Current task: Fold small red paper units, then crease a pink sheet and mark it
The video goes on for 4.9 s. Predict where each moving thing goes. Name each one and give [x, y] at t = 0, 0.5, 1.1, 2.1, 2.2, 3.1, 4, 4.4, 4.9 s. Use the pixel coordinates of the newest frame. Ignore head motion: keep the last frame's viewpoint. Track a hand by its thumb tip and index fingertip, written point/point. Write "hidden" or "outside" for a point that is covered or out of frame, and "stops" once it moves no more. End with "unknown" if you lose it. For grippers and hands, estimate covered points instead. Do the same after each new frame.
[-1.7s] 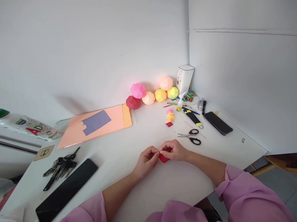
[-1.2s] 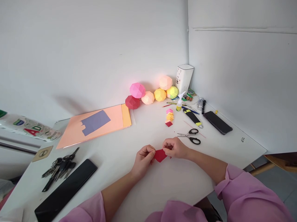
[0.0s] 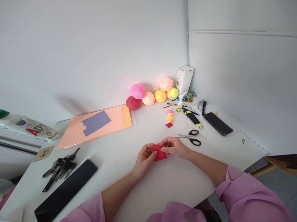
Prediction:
left hand: [157, 150]/[155, 147] [156, 151]/[153, 151] [159, 153]/[161, 148] [158, 155]/[163, 155] [158, 155]/[163, 155] [158, 155]/[162, 156] [158, 151]/[158, 154] [158, 151]/[158, 155] [158, 152]/[159, 156]
right hand: [161, 149]/[160, 146] [159, 153]/[160, 149] [160, 150]/[162, 150] [161, 150]/[162, 149] [161, 150]/[162, 149] [161, 150]/[163, 149] [161, 150]/[159, 150] [160, 151]/[159, 152] [160, 151]/[160, 153]

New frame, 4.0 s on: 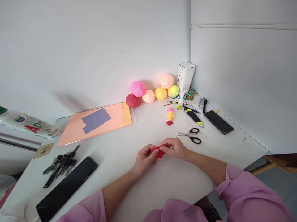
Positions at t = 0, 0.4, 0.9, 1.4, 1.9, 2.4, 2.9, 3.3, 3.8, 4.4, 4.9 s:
left hand: [158, 149]/[158, 152] [158, 149]/[158, 153] [158, 150]/[159, 155] [158, 151]/[159, 154] [157, 151]/[156, 155] [157, 153]/[154, 157] [158, 150]/[157, 154] [154, 146]/[153, 150] [153, 146]/[154, 149] [159, 151]/[159, 146] [158, 150]/[159, 144]
right hand: [161, 149]/[159, 149] [161, 149]/[159, 150] [161, 149]/[160, 151] [161, 150]/[162, 153] [164, 150]/[164, 154] [163, 148]/[165, 150] [163, 149]/[165, 150] [164, 143]/[165, 147] [162, 143]/[163, 146] [163, 147]/[169, 150] [161, 146]/[159, 143]

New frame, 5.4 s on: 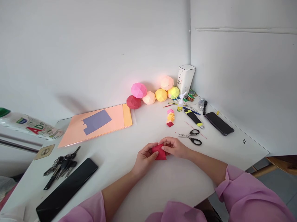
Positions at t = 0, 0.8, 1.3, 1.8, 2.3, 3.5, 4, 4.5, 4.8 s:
left hand: [158, 152]/[158, 145] [160, 153]/[155, 152] [156, 150]/[154, 151] [157, 152]/[157, 142] [159, 152]/[160, 144] [159, 154]/[162, 157] stops
right hand: [162, 148]/[160, 145] [162, 147]/[164, 147] [160, 152]/[164, 151] [160, 149]/[165, 151] [161, 150]/[161, 151] [161, 149]/[162, 149] [161, 150]/[164, 149] [163, 146]/[165, 150] [161, 152]/[161, 151]

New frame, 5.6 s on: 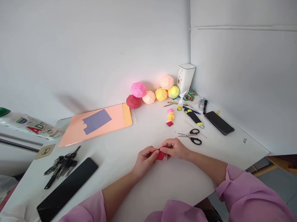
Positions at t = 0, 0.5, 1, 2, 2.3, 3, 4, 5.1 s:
left hand: [158, 150]/[159, 155] [158, 151]/[160, 157] [159, 151]/[158, 155] [156, 151]/[153, 156] [155, 147]/[154, 151] [155, 147]/[157, 144] [158, 151]/[160, 143] [159, 151]/[159, 145]
right hand: [161, 149]/[161, 151] [161, 149]/[162, 152] [160, 151]/[161, 154] [166, 147]/[167, 149] [163, 145]/[164, 145] [161, 146]/[164, 150] [161, 151]/[162, 150] [161, 149]/[160, 146]

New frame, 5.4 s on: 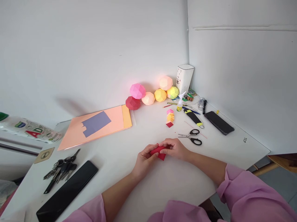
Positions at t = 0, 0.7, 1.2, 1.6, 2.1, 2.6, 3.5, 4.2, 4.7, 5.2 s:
small red folded paper: [159, 152] [160, 150] [160, 152] [161, 154] [162, 154] [161, 154] [163, 156] [163, 157] stops
left hand: [157, 153]/[159, 145] [159, 153]/[161, 148] [159, 153]/[162, 151] [159, 153]/[162, 153] [158, 153]/[161, 155] [157, 151]/[158, 156] [158, 152]/[157, 149] [159, 152]/[157, 154] [158, 152]/[157, 157] [158, 152]/[157, 156]
right hand: [161, 152]/[159, 147] [161, 151]/[160, 149] [161, 151]/[161, 150] [161, 150]/[161, 150] [161, 150]/[162, 151] [163, 147]/[165, 150] [161, 150]/[160, 153] [161, 152]/[159, 156] [161, 153]/[161, 157] [161, 153]/[162, 156]

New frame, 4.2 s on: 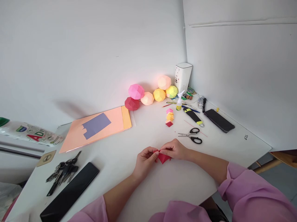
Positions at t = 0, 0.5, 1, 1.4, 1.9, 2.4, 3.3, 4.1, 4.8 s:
left hand: [159, 151]/[158, 154] [158, 152]/[157, 157] [158, 152]/[157, 156] [158, 153]/[157, 157] [159, 154]/[158, 158] [156, 153]/[153, 158] [155, 149]/[154, 146] [158, 153]/[157, 146] [158, 153]/[158, 146]
right hand: [161, 152]/[159, 156] [161, 153]/[161, 156] [161, 153]/[162, 156] [162, 153]/[162, 156] [163, 153]/[163, 155] [167, 148]/[167, 150] [163, 147]/[160, 149] [162, 151]/[158, 150] [162, 152]/[158, 150]

